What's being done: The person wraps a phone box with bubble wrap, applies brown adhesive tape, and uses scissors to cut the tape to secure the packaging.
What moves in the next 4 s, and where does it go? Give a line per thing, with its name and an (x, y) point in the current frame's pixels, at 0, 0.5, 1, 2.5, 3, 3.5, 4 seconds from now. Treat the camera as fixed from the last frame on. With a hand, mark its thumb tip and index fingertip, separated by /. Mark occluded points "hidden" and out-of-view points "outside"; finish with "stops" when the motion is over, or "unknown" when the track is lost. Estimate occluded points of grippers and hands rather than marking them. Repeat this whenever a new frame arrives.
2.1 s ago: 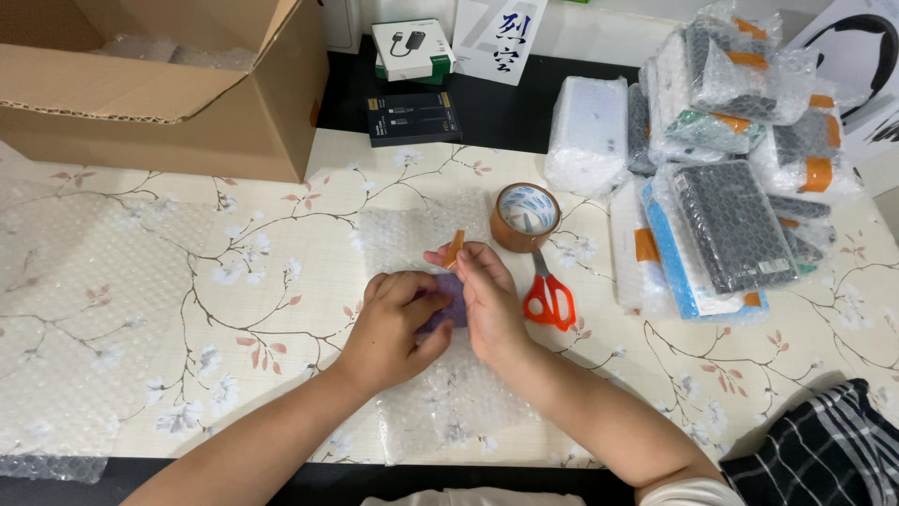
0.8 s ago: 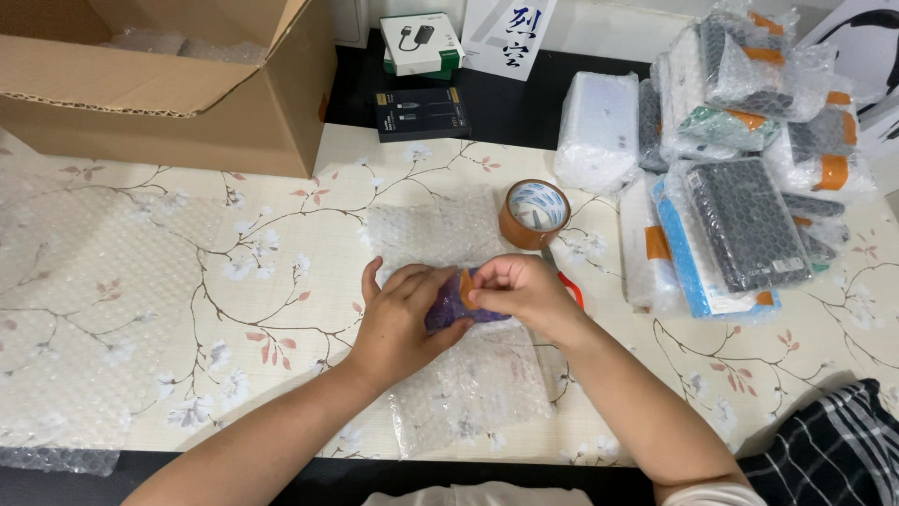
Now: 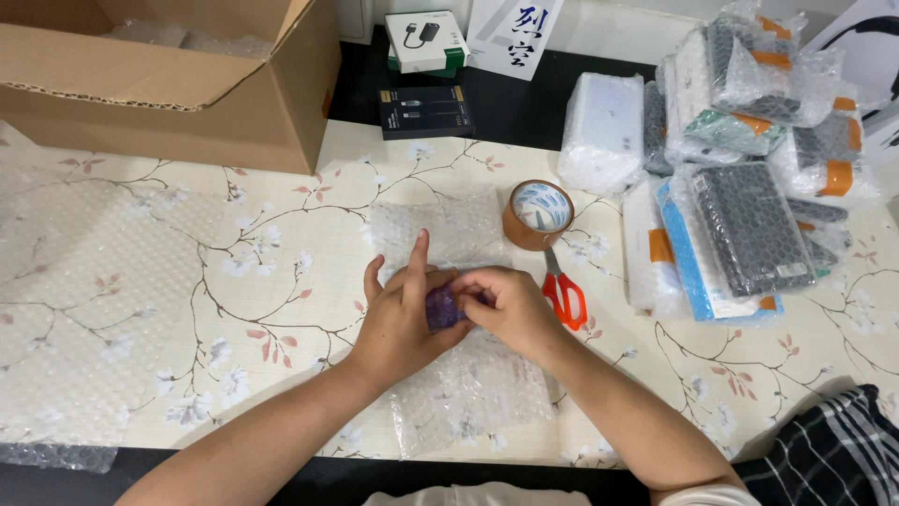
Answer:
clear bubble wrap sheet: (457, 349) (457, 349) (457, 350) (458, 343) (464, 338) (462, 345) (449, 292)
left hand: (467, 324)/(423, 233) (467, 326)/(423, 232) (464, 323)/(423, 234) (474, 325)/(445, 256) (393, 388)/(418, 379) (414, 418)/(468, 389) (384, 301)/(369, 265)
right hand: (461, 308)/(450, 294) (458, 306)/(455, 285) (452, 310)/(460, 282) (465, 352)/(452, 303) (543, 314)/(540, 321) (525, 372)/(502, 367) (516, 311)/(510, 315)

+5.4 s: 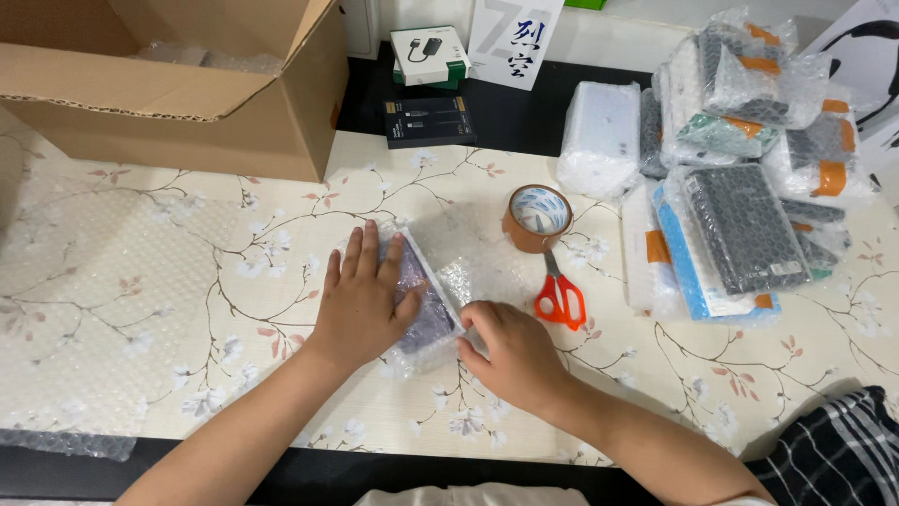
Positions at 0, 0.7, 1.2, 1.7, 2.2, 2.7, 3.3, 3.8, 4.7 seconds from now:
white and purple phone box: (414, 295) (405, 293) (414, 294) (433, 323) (438, 322) (438, 324) (462, 360) stops
clear bubble wrap sheet: (447, 288) (439, 281) (447, 284) (475, 329) (479, 327) (479, 328) (505, 347) stops
brown tape roll: (537, 218) (537, 218) (537, 218) (537, 218) (537, 218) (534, 226) (520, 227) (487, 233) (481, 240)
left hand: (419, 291)/(395, 242) (423, 290)/(398, 235) (431, 292)/(411, 234) (450, 341)/(459, 269) (452, 335)/(459, 261) (462, 341)/(451, 250) (495, 261)/(482, 153) (456, 238)/(466, 175) (494, 275)/(487, 167)
right hand: (461, 339)/(465, 326) (445, 352)/(423, 317) (510, 284)/(505, 259) (540, 270)/(544, 232) (526, 270)/(522, 228) (538, 247)/(530, 233) (580, 248)/(572, 220) (546, 252)/(519, 267) (513, 230)/(513, 219)

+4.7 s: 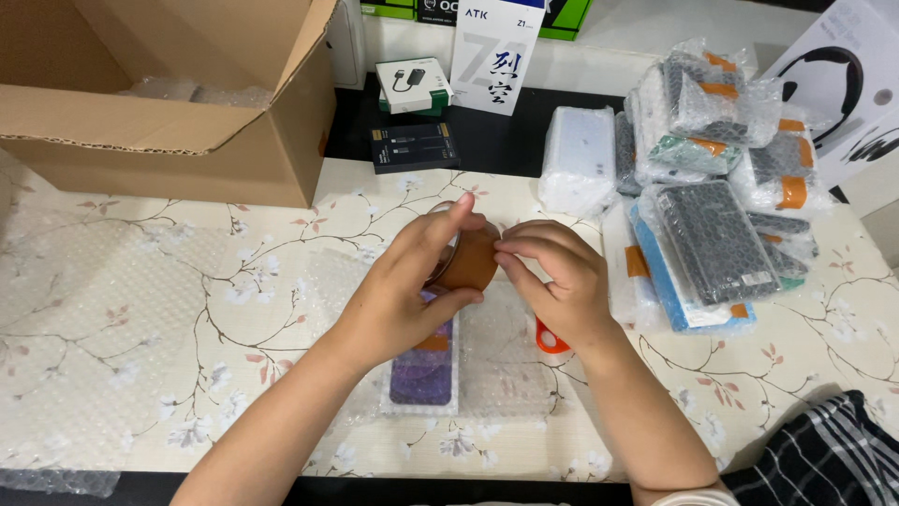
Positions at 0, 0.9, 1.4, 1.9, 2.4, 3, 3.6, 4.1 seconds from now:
left hand: (481, 295)/(468, 194) (442, 294)/(523, 303) (451, 294)/(503, 289) (462, 299)/(539, 351) (478, 310)/(514, 323) (514, 342)/(544, 373) (467, 305)/(446, 198) (452, 292)/(470, 216)
right hand: (498, 251)/(497, 241) (499, 278)/(505, 265) (522, 256)/(516, 258) (513, 271)/(509, 268) (521, 269)/(514, 257) (510, 270)/(513, 278) (523, 239)/(514, 242) (495, 248)/(491, 247)

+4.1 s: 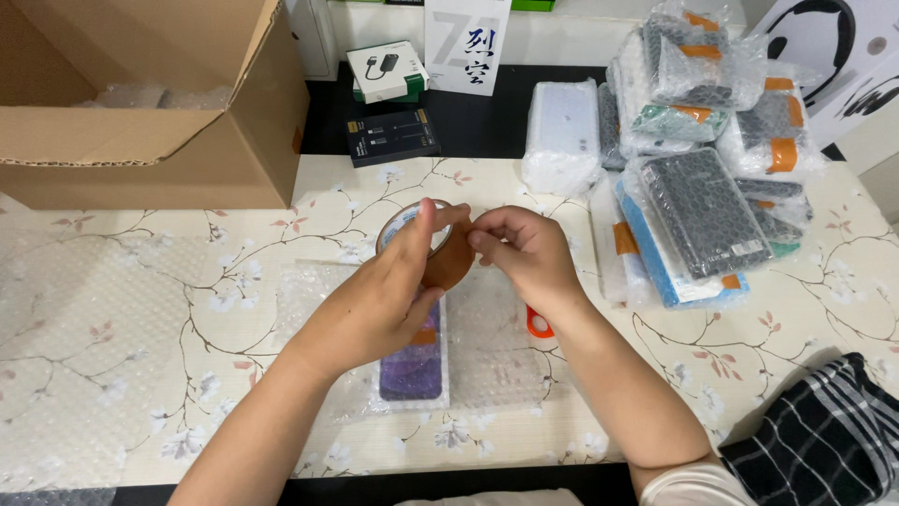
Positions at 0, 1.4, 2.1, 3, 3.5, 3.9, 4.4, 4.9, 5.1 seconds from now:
brown tape roll: (428, 246) (435, 308) (447, 333) (438, 333) (435, 331) (432, 317) (428, 311) stops
orange-handled scissors: (539, 319) (539, 319) (539, 319) (539, 319) (539, 319) (530, 291) (548, 261) (521, 269) (504, 267)
left hand: (429, 286)/(429, 208) (437, 367)/(444, 245) (449, 319)/(451, 302) (446, 327)/(434, 313) (440, 310)/(439, 295) (438, 286)/(441, 276) (434, 281)/(436, 265) stops
right hand: (473, 236)/(470, 235) (475, 273)/(487, 219) (451, 313)/(458, 213) (438, 331)/(431, 288) (439, 337)/(426, 282) (548, 322)/(564, 314) (563, 290)/(577, 270) (570, 299)/(546, 251) (547, 299)/(526, 250)

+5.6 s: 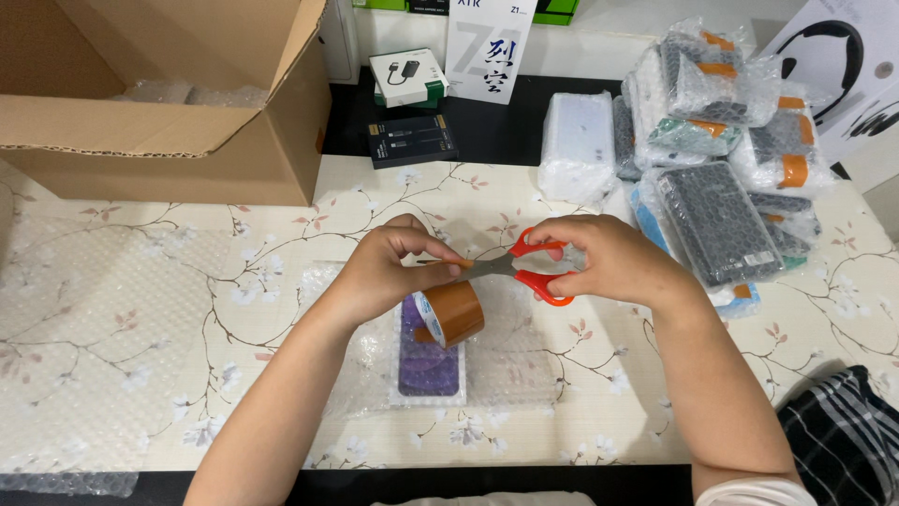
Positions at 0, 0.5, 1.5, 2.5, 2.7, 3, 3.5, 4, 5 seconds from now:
white and purple phone box: (428, 347) (428, 347) (428, 347) (428, 347) (428, 347) (422, 342) (422, 345) (429, 344) (435, 326)
clear bubble wrap sheet: (442, 351) (442, 351) (442, 351) (442, 351) (442, 351) (405, 348) (393, 346) (432, 351) (437, 349)
brown tape roll: (448, 312) (445, 306) (418, 281) (189, 294) (199, 298) stops
orange-handled scissors: (513, 264) (514, 261) (554, 237) (547, 253) stops
short brown tape strip: hidden hidden (445, 237) (287, 287) (287, 309) (247, 334) (293, 325) (382, 372) (332, 256)
left hand: (459, 276)/(459, 262) (456, 262)/(454, 246) (459, 258)/(446, 273) (284, 298)/(255, 312) (286, 322)/(234, 271) (243, 343)/(273, 327) (286, 322)/(365, 326) (386, 379)/(405, 324) (320, 253)/(367, 275)
right hand: (552, 295)/(526, 252) (552, 280)/(535, 253) (569, 280)/(571, 246) (551, 291)/(572, 280) (487, 290)/(494, 270) (383, 369)/(384, 357) (384, 338)/(380, 335) (435, 252)/(412, 234) (475, 270)/(503, 232)

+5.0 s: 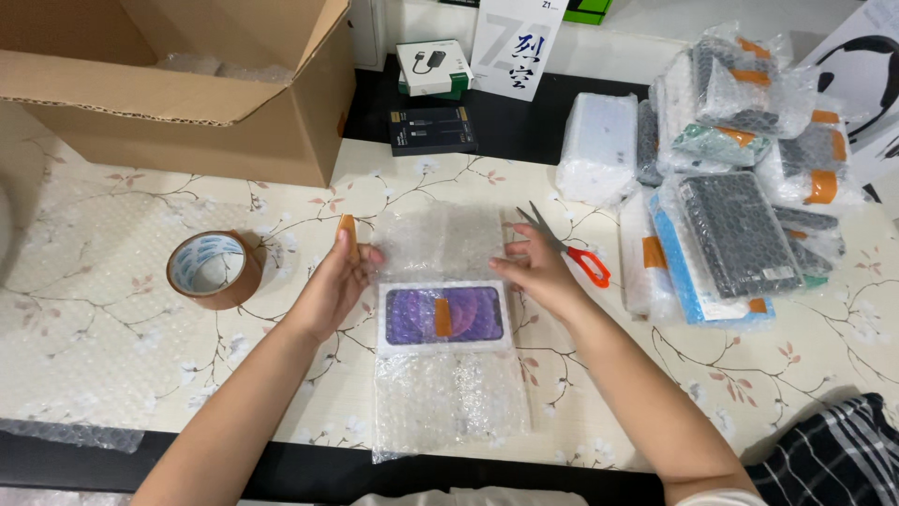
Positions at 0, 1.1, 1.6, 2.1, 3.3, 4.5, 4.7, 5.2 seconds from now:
white and purple phone box: (444, 315) (454, 367) (457, 383) (457, 315) (470, 302) (474, 309) (476, 313) (464, 313)
clear bubble wrap sheet: (447, 332) (455, 376) (457, 388) (467, 347) (498, 333) (507, 326) (508, 320) (499, 312)
short brown tape strip: (348, 236) (384, 410) (372, 455) (386, 405) (499, 360) (524, 319) (522, 300) (504, 299)
left hand: (338, 231)/(381, 258) (391, 416)/(376, 390) (372, 459)/(385, 406) (391, 418)/(426, 341) (503, 373)/(486, 293) (529, 391)/(481, 279) (466, 332)/(480, 278) (467, 332)/(476, 296)
right hand: (488, 262)/(519, 227) (526, 334)/(504, 343) (514, 427)/(502, 371) (511, 349)/(500, 318) (532, 316)/(519, 304) (538, 310)/(533, 312) (539, 303)/(533, 305) (525, 295)/(517, 294)

